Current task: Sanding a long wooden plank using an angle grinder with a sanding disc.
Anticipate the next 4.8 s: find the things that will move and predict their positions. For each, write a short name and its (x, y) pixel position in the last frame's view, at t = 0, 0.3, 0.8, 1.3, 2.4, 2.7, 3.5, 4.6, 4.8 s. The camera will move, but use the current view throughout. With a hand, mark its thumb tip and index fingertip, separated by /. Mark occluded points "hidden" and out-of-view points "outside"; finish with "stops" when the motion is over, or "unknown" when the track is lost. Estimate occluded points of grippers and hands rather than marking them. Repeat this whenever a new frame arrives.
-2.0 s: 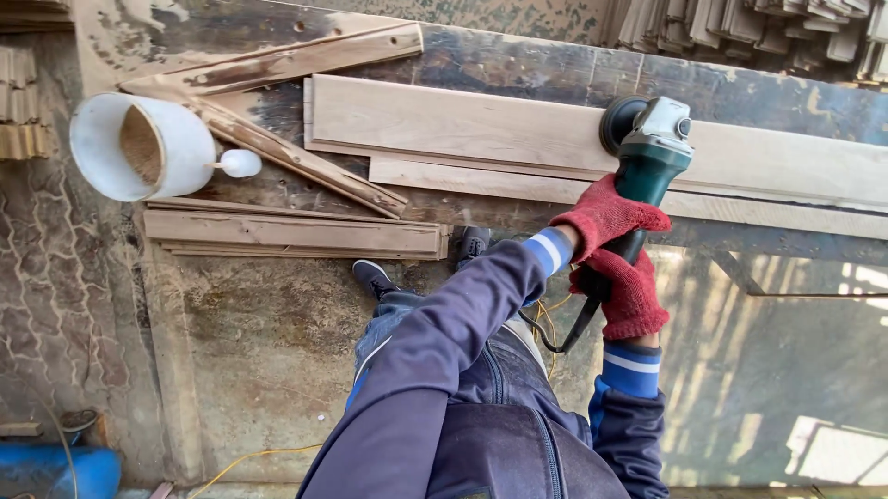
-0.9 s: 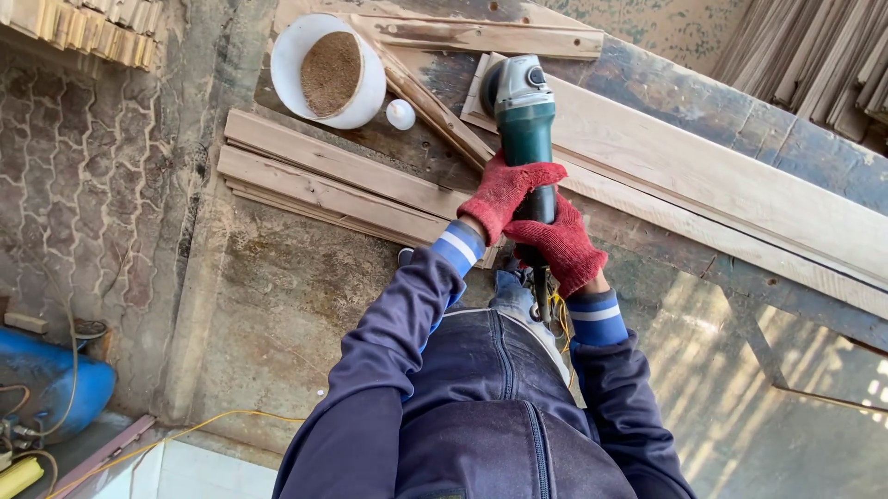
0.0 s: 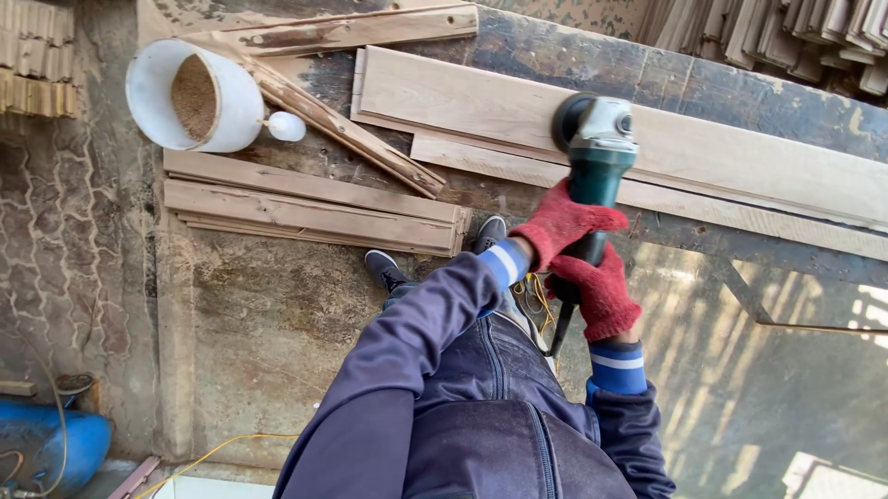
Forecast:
teal angle grinder with sanding disc: (592, 184) (519, 171) (592, 196) (548, 182) (650, 208) (579, 179) (576, 173) (419, 119) (450, 117)
left hand: (630, 222)/(603, 191) (546, 204)/(545, 185) (629, 232)/(603, 199) (590, 203)/(561, 181) (685, 244)/(653, 213) (621, 209)/(591, 184) (617, 203)/(589, 180) (454, 121)/(436, 112) (495, 129)/(476, 114)
right hand: (550, 261)/(570, 252) (493, 255)/(518, 237) (550, 271)/(571, 259) (529, 263)/(550, 241) (601, 280)/(617, 272) (548, 262)/(568, 247) (540, 257)/(559, 242) (426, 208)/(444, 185) (442, 209)/(461, 190)

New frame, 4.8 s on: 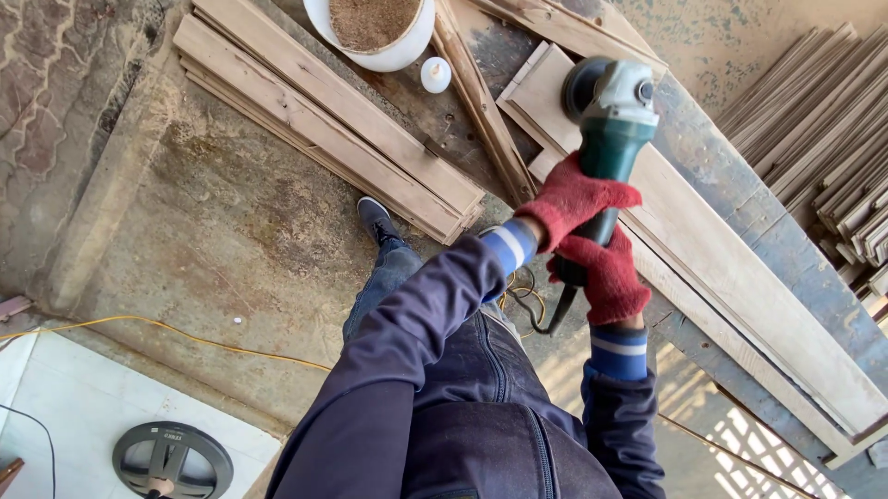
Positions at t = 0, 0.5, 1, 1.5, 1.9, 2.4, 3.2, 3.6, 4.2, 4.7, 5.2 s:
teal angle grinder with sanding disc: (605, 162) (615, 174) (689, 288) (571, 153) (659, 226) (748, 331) (710, 276) (756, 354) (736, 342) (719, 311) (753, 357)
left hand: (645, 198)/(620, 168) (654, 211)/(624, 182) (706, 334)/(681, 287) (599, 185)/(577, 159) (673, 262)/(652, 231) (759, 372)/(739, 331) (717, 301)/(685, 274) (766, 394)/(744, 354) (762, 367)/(741, 344) (748, 332)/(719, 308) (774, 382)/(755, 353)
right hand: (553, 241)/(572, 229) (563, 249)/(582, 236) (621, 329)/(629, 327) (527, 235)/(549, 216) (606, 289)/(625, 276) (690, 369)/(698, 366) (675, 344)/(686, 332) (698, 391)/(703, 390) (682, 389)/(691, 382) (678, 362)/(691, 348) (709, 384)/(716, 376)

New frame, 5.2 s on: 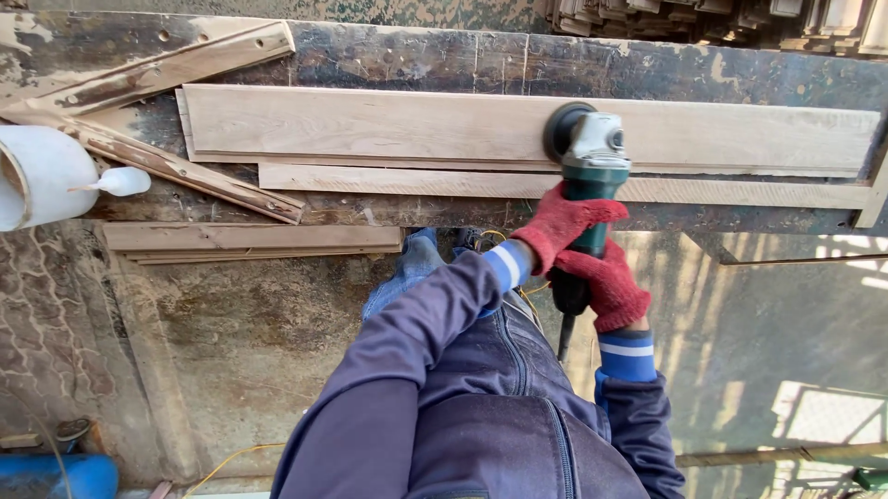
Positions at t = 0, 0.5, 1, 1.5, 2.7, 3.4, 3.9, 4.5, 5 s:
teal angle grinder with sanding disc: (587, 201) (565, 208) (578, 214) (500, 198) (472, 171) (572, 170) (545, 181) (321, 153) (501, 168)
left hand: (623, 211)/(602, 191) (602, 213)/(582, 197) (610, 221)/(592, 203) (536, 192)/(521, 182) (509, 167)/(497, 160) (603, 168)/(588, 153) (582, 184)/(562, 165) (346, 133)/(343, 135) (540, 161)/(527, 153)
right hand: (547, 259)/(565, 243) (536, 273)/(554, 254) (541, 273)/(559, 258) (478, 268)/(498, 240) (459, 243)/(477, 218) (542, 239)/(557, 225) (513, 250)/(530, 229) (329, 230)/(346, 198) (481, 246)/(497, 222)

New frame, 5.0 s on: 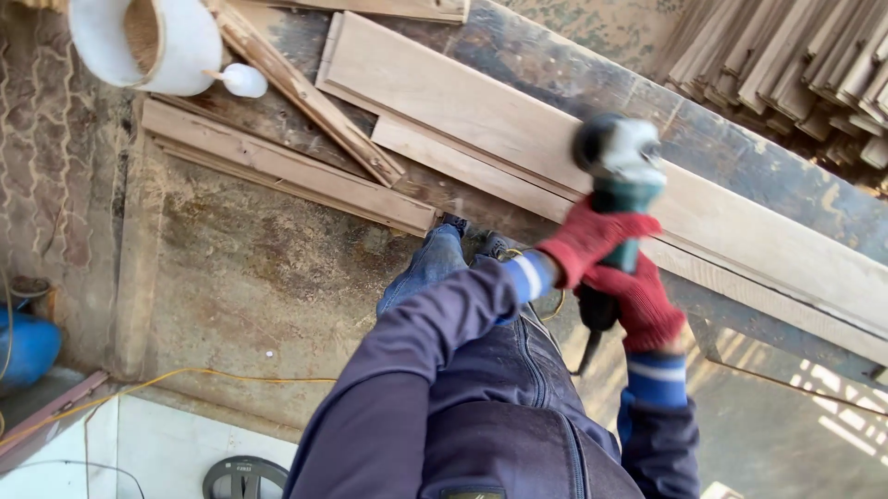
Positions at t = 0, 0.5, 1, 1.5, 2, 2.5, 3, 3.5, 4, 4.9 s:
teal angle grinder with sanding disc: (617, 212) (626, 247) (684, 292) (650, 264) (603, 235) (423, 129) (602, 204) (528, 161) (510, 138) (543, 191)
left hand: (664, 222)/(640, 205) (661, 261)/(645, 236) (710, 307)/(694, 275) (684, 278)/(662, 250) (640, 244)/(618, 224) (443, 114)/(430, 119) (652, 207)/(627, 188) (563, 153)/(549, 143) (552, 142)/(530, 130) (582, 191)/(566, 173)
right hand: (572, 277)/(588, 259) (575, 304)/(595, 282) (625, 330)/(640, 320) (599, 316)/(618, 299) (563, 296)/(582, 275) (406, 204)/(432, 174) (567, 271)/(581, 254) (494, 233)/(511, 209) (487, 214)/(505, 190) (505, 262)/(524, 237)

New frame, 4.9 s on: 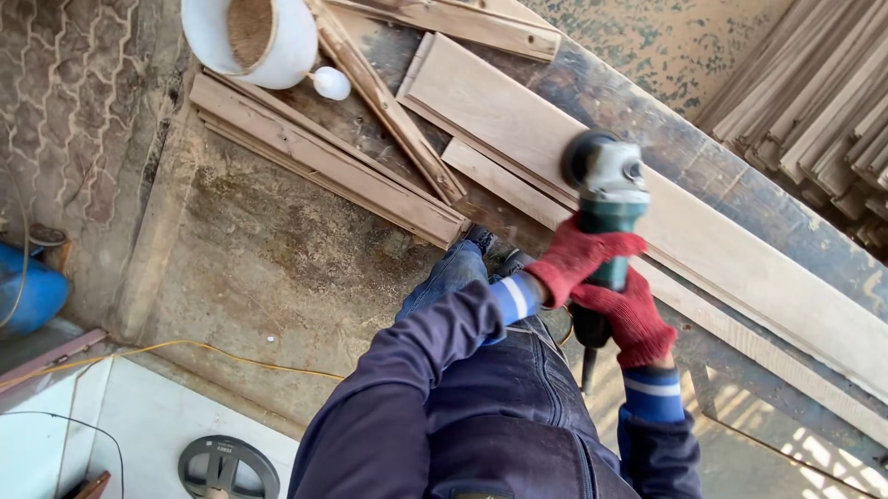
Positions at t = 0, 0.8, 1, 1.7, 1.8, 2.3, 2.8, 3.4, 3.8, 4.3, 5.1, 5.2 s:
teal angle grinder with sanding disc: (605, 233) (601, 202) (725, 348) outside outside outside outside outside outside outside outside outside
long wide pale wooden plank: (673, 226) (673, 226) (673, 226) (691, 188) (706, 178) (871, 120) outside (648, 208) (654, 209) (676, 222) (712, 256) (708, 247)
left hand: (647, 240)/(627, 219) (633, 217)/(616, 207) (744, 384)/(730, 344) (730, 270)/(794, 183) (743, 258)/(790, 183) outside outside (719, 265)/(657, 244) (689, 249)/(651, 236) (681, 268)/(703, 224) (713, 294)/(723, 237) (712, 301)/(725, 239)
right hand: (559, 296)/(578, 274) (571, 267)/(589, 242) (664, 362)/(677, 357) outside outside outside outside outside outside outside outside outside/(768, 480)

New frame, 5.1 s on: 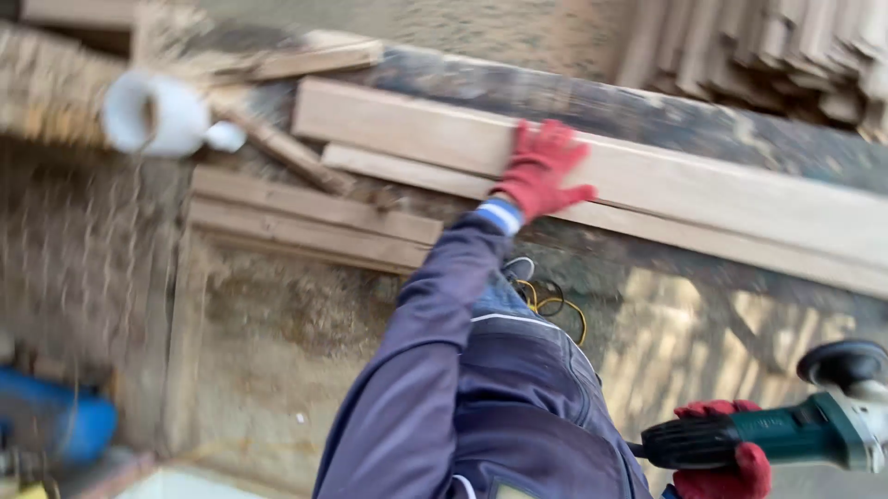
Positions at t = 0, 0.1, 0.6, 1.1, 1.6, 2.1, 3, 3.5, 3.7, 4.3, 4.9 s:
teal angle grinder with sanding disc: (777, 434) (769, 399) (586, 269) (376, 278) (416, 194) (392, 170) (312, 123) (302, 118) (308, 146) (387, 154) (384, 147)
long wide pale wooden plank: (610, 173) (601, 166) (568, 157) stops
left hand: (594, 193)/(585, 144) (597, 201)/(584, 144) (603, 299)/(600, 260) (398, 281)/(402, 263) (451, 211)/(450, 193) (421, 188)/(427, 175) (331, 130)/(340, 122) (325, 113)/(338, 116) (331, 147)/(338, 139) (419, 166)/(423, 156) (414, 156)/(418, 146)
right hand: (738, 432)/(734, 386) (733, 396)/(725, 353) (563, 325)/(563, 294) (348, 346)/(373, 319) (370, 261)/(396, 246) (344, 221)/(366, 215) (286, 183)/(315, 172) (280, 181)/(305, 169) (289, 207)/(311, 192) (347, 208)/(368, 201) (340, 200)/(369, 190)

